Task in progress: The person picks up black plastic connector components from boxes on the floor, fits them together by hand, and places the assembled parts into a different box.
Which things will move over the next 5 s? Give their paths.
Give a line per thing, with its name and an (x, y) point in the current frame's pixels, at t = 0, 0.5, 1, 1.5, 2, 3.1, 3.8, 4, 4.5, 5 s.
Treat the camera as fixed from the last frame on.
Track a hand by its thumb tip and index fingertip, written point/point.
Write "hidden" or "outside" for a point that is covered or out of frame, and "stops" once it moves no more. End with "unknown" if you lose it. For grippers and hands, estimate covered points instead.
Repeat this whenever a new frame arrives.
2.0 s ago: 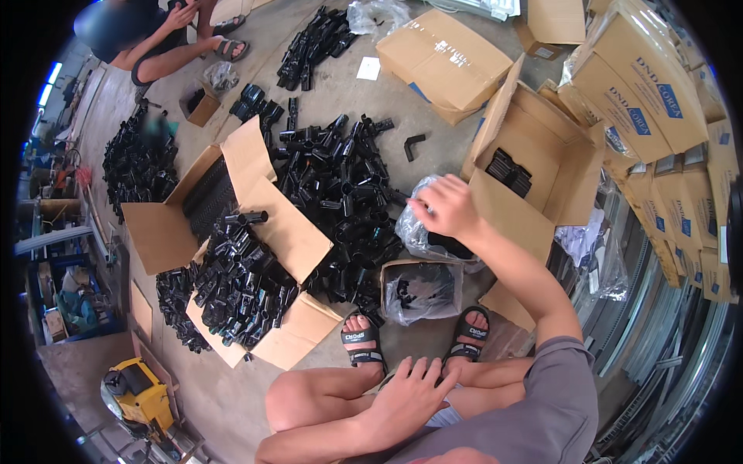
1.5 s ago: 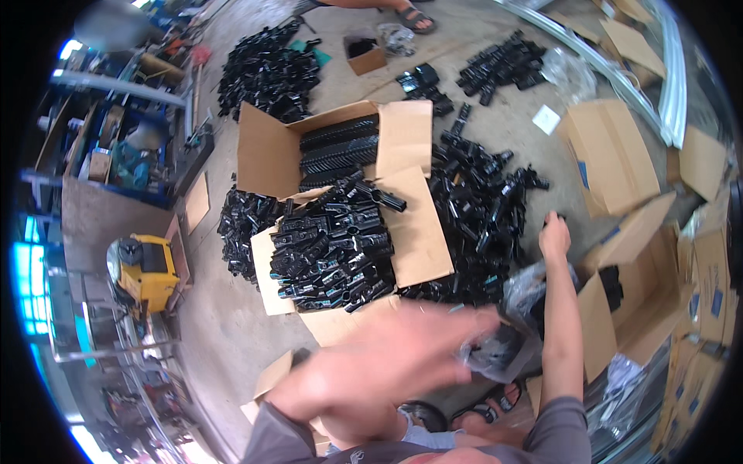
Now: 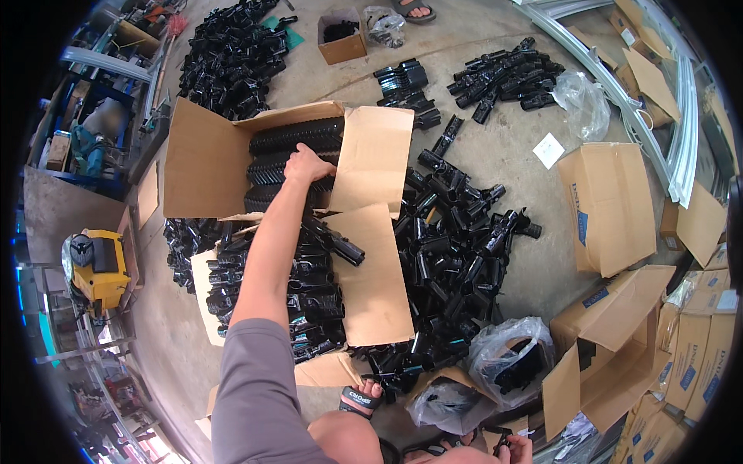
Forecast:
black L-shaped connector half: (502, 438) (502, 446) outside outside outside outside outside outside outside outside
stack of black connector halves: (322, 169) (325, 146) (538, 274) stops
black L-shaped connector half: hidden hidden hidden hidden (547, 395) outside outside outside outside outside
left hand: (334, 172)/(300, 151) (332, 143)/(322, 135) (541, 280)/(543, 260) (539, 307)/(538, 302) (549, 418)/(562, 386) outside outside/(475, 460) outside outside outside
right hand: (500, 446)/(511, 437) (499, 453)/(506, 443) outside/(485, 460) outside outside outside outside outside outside outside

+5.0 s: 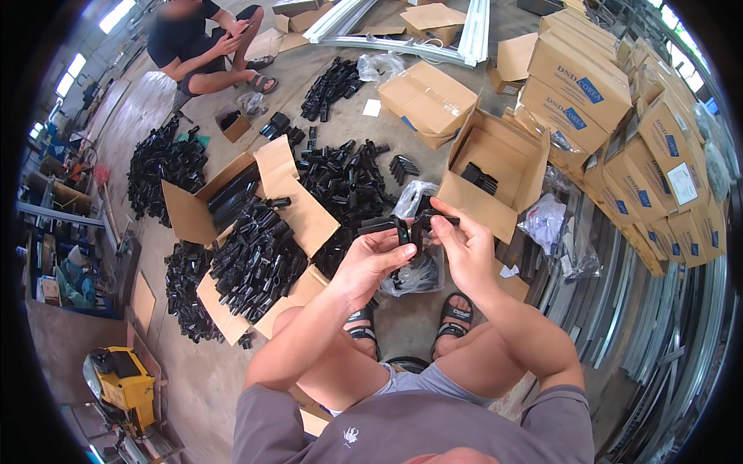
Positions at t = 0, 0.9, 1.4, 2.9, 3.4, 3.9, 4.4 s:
black L-shaped connector half: (425, 222) (375, 199) hidden (415, 215) (417, 215) (417, 217) (377, 194)
black L-shaped connector half: (388, 226) (344, 194) hidden hidden hidden hidden (363, 200)
left hand: (414, 248)/(417, 229) (369, 217)/(364, 202) (371, 234)/(351, 212) (411, 251)/(402, 220) (413, 252)/(404, 220) (411, 253)/(402, 223) (386, 219)/(372, 201)
right hand: (434, 220)/(430, 204) (437, 221)/(434, 224) (423, 225)/(424, 219) (415, 229)/(414, 224) (419, 231)/(418, 226) (417, 236)/(417, 230) (448, 211)/(443, 206)

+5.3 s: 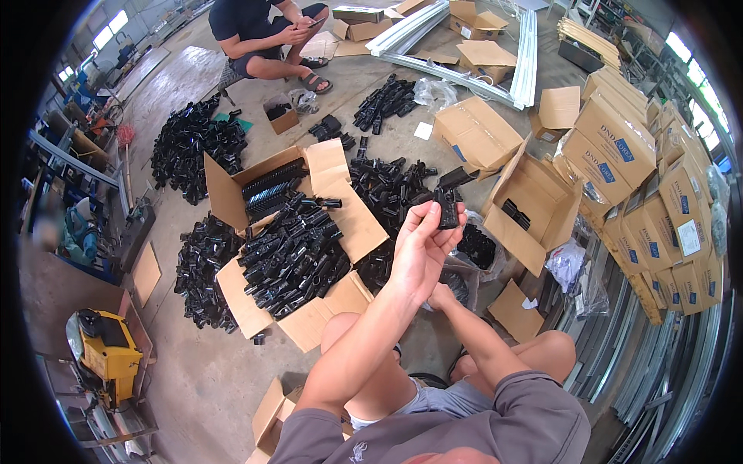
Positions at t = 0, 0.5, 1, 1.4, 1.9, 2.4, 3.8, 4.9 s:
black L-shaped connector half: (452, 186) (466, 189) (504, 212) (510, 217) (509, 217) (512, 221) (518, 220) (504, 230)
black L-shaped connector half: (430, 201) (429, 199) (466, 215) (473, 216) (472, 216) (476, 218) (478, 217) (467, 223)
small bolt: hidden (493, 213) (500, 223) (503, 225) (502, 228) hidden hidden hidden
left hand: (436, 205)/(440, 205) (454, 211)/(442, 206) (486, 236)/(471, 225) (494, 240)/(479, 230) (494, 241)/(479, 230) (499, 242)/(483, 230) (499, 243)/(483, 230) (483, 254)/(467, 237)
right hand: (432, 296)/(432, 292) (496, 209)/(489, 203) (507, 228)/(506, 216) (507, 230)/(504, 222) (508, 232)/(506, 224) (505, 233)/(505, 226) (514, 235)/(514, 227) (499, 243)/(497, 233)

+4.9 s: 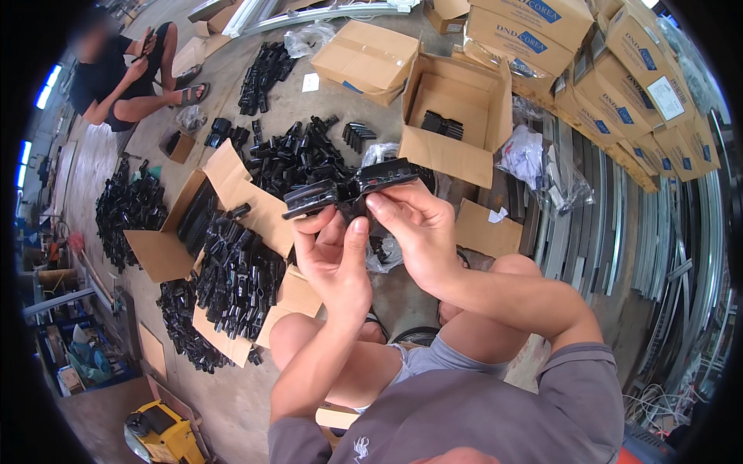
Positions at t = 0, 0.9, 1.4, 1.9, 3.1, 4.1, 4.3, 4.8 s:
black L-shaped connector half: (378, 180) (559, 101) (281, 179) (340, 196) (420, 176) (404, 189) (370, 202) (394, 209)
black L-shaped connector half: (322, 198) (618, 214) (253, 210) (316, 201) (370, 186) hidden hidden (380, 240)
long black connector shell: hidden hidden hidden hidden (473, 97) (417, 176) (388, 181) (405, 218)
left hand: (363, 223)/(332, 213) (530, 215)/(471, 130) (274, 216)/(282, 201) (336, 203)/(346, 192) (391, 193)/(402, 168) (426, 209)/(421, 205) (416, 224)/(410, 213) (410, 244)/(403, 223)
right hand: (375, 203)/(370, 190) (382, 207)/(375, 195) (436, 146)/(434, 135) (467, 116)/(468, 109) (471, 94)/(466, 87) (425, 194)/(414, 169) (415, 208)/(410, 187) (407, 229)/(405, 208)

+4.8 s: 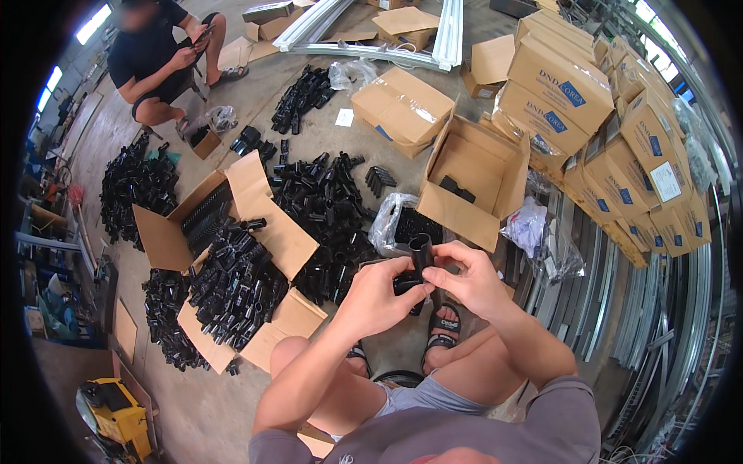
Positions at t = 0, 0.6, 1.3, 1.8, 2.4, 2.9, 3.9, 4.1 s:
black L-shaped connector half: (418, 255) (423, 267) (439, 264) (434, 242) (437, 253) (428, 262) (435, 265) (440, 279)
black L-shaped connector half: (401, 280) (404, 288) (417, 269) (410, 271) (403, 271) (395, 271) (407, 274) (411, 281)
long black connector shell: (426, 264) (430, 273) (454, 248) (448, 251) (450, 257) (438, 262) (447, 262) (449, 277)
left hand: (428, 288)/(423, 269) (428, 298)/(416, 284) (445, 292)/(439, 272) (449, 288)/(445, 267) (438, 291)/(429, 249) (435, 281)/(422, 257) (441, 287)/(436, 265) (444, 297)/(440, 273)
right hand: (427, 275)/(426, 256) (422, 287)/(423, 265) (458, 248)/(450, 239) (448, 256)/(443, 246) (447, 261)/(442, 239) (438, 273)/(438, 246) (445, 271)/(443, 251) (459, 263)/(451, 236)

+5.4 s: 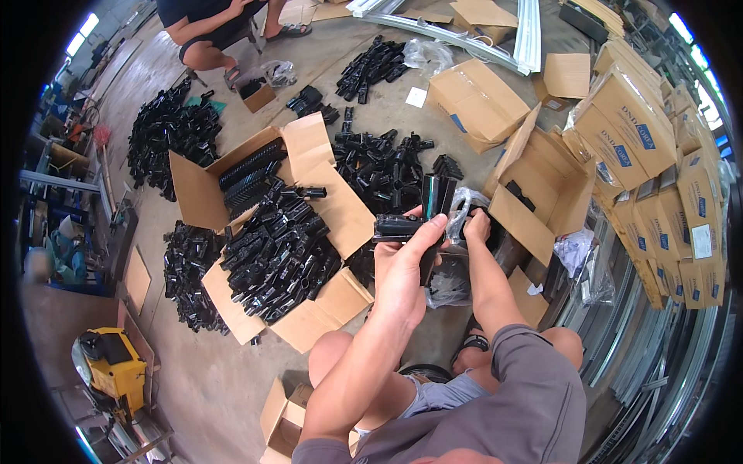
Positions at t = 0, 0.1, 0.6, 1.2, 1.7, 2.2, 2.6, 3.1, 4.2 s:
black L-shaped connector half: (431, 202) (419, 195) (414, 179) (475, 224) (505, 239) (507, 242) (503, 243) (487, 238) (439, 251)
black L-shaped connector half: (399, 229) (390, 222) (384, 210) (433, 247) (464, 255) (470, 259) (473, 266) (489, 269) (424, 214)
long black connector shell: (442, 215) (431, 212) (427, 201) (484, 234) (515, 242) (515, 247) (512, 248) (477, 258) (440, 271)
small black fastener: hidden hidden (473, 199) (497, 228) (544, 244) (540, 247) (540, 248) hidden hidden
left hand: (436, 218)/(428, 207) (428, 214)/(424, 207) (416, 197)/(425, 198) (481, 251)/(469, 226) (506, 269)/(494, 236) (507, 275)/(496, 240) (497, 271)/(489, 238) (470, 272)/(480, 235) (409, 224)/(434, 217)
right hand: (470, 217)/(473, 213) (473, 217)/(473, 213) (476, 210)/(483, 196) (494, 239)/(495, 230) (516, 248)/(511, 229) (516, 253)/(499, 231) (521, 260)/(504, 238) (500, 241)/(488, 234) (456, 249)/(454, 254)

